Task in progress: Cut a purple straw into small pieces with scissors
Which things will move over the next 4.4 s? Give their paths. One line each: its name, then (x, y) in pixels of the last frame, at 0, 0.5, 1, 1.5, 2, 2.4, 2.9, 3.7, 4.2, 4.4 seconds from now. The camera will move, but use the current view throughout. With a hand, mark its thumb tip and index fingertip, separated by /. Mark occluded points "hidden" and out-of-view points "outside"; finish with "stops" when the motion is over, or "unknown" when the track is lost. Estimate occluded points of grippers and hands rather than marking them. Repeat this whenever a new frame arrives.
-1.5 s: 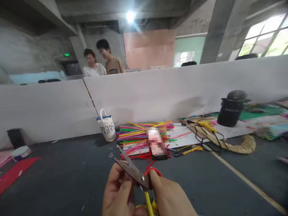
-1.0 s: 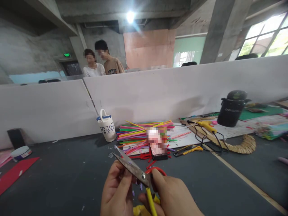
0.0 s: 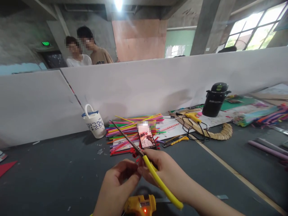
scissors with red and yellow handles: (142, 154) (136, 158) (133, 165) (132, 165) (133, 166) (133, 166) (147, 148) (144, 151) (141, 151) (133, 164)
small purple straw piece: (125, 162) (115, 158) (113, 158) (115, 157) (115, 157) (123, 164) (135, 173) (140, 177) (131, 175) (115, 157)
left hand: (142, 173)/(143, 171) (120, 158)/(118, 159) (113, 160)/(111, 158) (115, 161)/(115, 157) (115, 160)/(115, 157) (116, 161)/(117, 158) (139, 174)/(138, 179) (142, 176)/(141, 174) (131, 164)/(129, 162) (116, 159)/(113, 156)
right hand: (141, 173)/(145, 171) (127, 188)/(139, 168) (126, 194)/(140, 173) (125, 193)/(141, 176) (125, 195)/(139, 178) (127, 188)/(141, 179) (138, 171)/(136, 169) (141, 173)/(142, 173) (134, 176)/(142, 169) (127, 195)/(140, 172)

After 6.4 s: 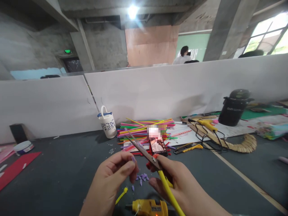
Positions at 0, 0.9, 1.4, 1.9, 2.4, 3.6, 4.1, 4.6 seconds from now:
scissors with red and yellow handles: (154, 161) (148, 170) (148, 170) (148, 168) (150, 164) (147, 167) (147, 168) (158, 159)
left hand: (136, 160)/(137, 167) (136, 166)/(134, 164) (137, 163)/(136, 162) (137, 165)/(137, 166) (135, 161)/(134, 160) (136, 162)/(134, 160) (137, 161)/(136, 157) (139, 166)/(140, 172)
right hand: (149, 181)/(156, 179) (142, 195)/(153, 176) (141, 198)/(154, 179) (142, 193)/(155, 178) (144, 180)/(159, 182) (141, 190)/(157, 177) (141, 189)/(156, 179) (152, 174)/(155, 177)

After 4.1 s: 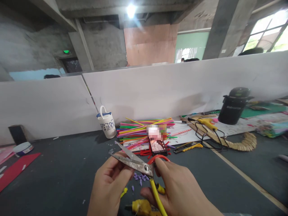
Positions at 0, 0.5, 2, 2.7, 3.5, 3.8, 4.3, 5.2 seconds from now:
scissors with red and yellow handles: (146, 168) (157, 160) (147, 169) (147, 170) (151, 163) (162, 159) (161, 158) (146, 166)
left hand: (135, 162)/(135, 157) (138, 166)/(139, 172) (136, 163)/(131, 157) (138, 164)/(133, 159) (134, 161)/(132, 164) (142, 167)/(143, 172) (147, 176)/(153, 181) (133, 161)/(131, 159)
right hand: (141, 190)/(156, 180) (151, 174)/(154, 177) (139, 198)/(154, 178) (138, 204)/(152, 183) (142, 190)/(157, 179) (153, 174)/(154, 176) (156, 174)/(156, 173) (139, 197)/(152, 176)

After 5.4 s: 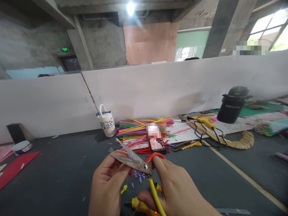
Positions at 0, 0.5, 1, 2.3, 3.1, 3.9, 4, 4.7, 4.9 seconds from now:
scissors with red and yellow handles: (146, 166) (146, 166) (146, 167) (147, 164) (145, 166) (145, 169) (145, 169) (145, 169) (152, 161)
left hand: (131, 159)/(129, 157) (132, 159)/(132, 155) (132, 159)/(130, 156) (131, 158)/(130, 157) (130, 160)/(129, 157) (130, 162)/(130, 160) (130, 161)/(130, 161) (129, 160)/(129, 161) (130, 159)/(130, 163)
right hand: (137, 195)/(151, 175) (139, 192)/(151, 175) (135, 197)/(152, 179) (139, 190)/(154, 176) (139, 186)/(152, 175) (139, 185)/(154, 177) (140, 185)/(155, 178) (140, 182)/(154, 181) (141, 182)/(157, 178)

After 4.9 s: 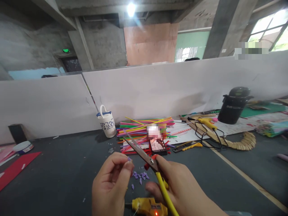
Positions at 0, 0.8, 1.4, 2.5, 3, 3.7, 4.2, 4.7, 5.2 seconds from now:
scissors with red and yellow handles: (152, 162) (161, 150) (159, 154) (147, 169) (149, 166) (147, 169) (147, 169) (165, 147) (160, 149)
small purple straw piece: (130, 160) (152, 174) (146, 166) (129, 160) (129, 161) (129, 159) (128, 159) (148, 167) (152, 172)
left hand: (130, 160)/(130, 164) (152, 175)/(154, 179) (147, 166)/(148, 170) (132, 161)/(129, 156) (132, 159)/(130, 157) (131, 160)/(127, 155) (132, 159)/(129, 157) (150, 169)/(152, 175) (152, 172)/(155, 176)
right hand: (141, 183)/(157, 179) (154, 169)/(156, 173) (149, 174)/(154, 170) (139, 190)/(155, 180) (142, 185)/(155, 183) (141, 187)/(154, 180) (141, 185)/(156, 182) (153, 166)/(155, 169) (155, 170)/(156, 172)

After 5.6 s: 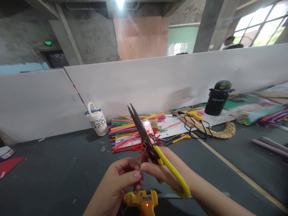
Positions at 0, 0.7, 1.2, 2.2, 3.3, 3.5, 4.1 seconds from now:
scissors with red and yellow handles: (149, 146) (136, 165) (135, 166) (136, 165) (141, 158) (136, 164) (136, 165)
small purple straw piece: (141, 172) (115, 157) (115, 157) (113, 156) stops
left hand: (141, 171)/(141, 172) (115, 161)/(109, 155) (118, 160)/(113, 154) (115, 158)/(113, 153) (115, 157)/(115, 156) (116, 158)/(114, 158) (116, 159)/(113, 156)
right hand: (142, 167)/(145, 169) (124, 197)/(144, 175) (124, 195)/(143, 174) (126, 192)/(144, 172) (133, 175)/(149, 172) (131, 182)/(146, 172) (130, 184)/(145, 175)

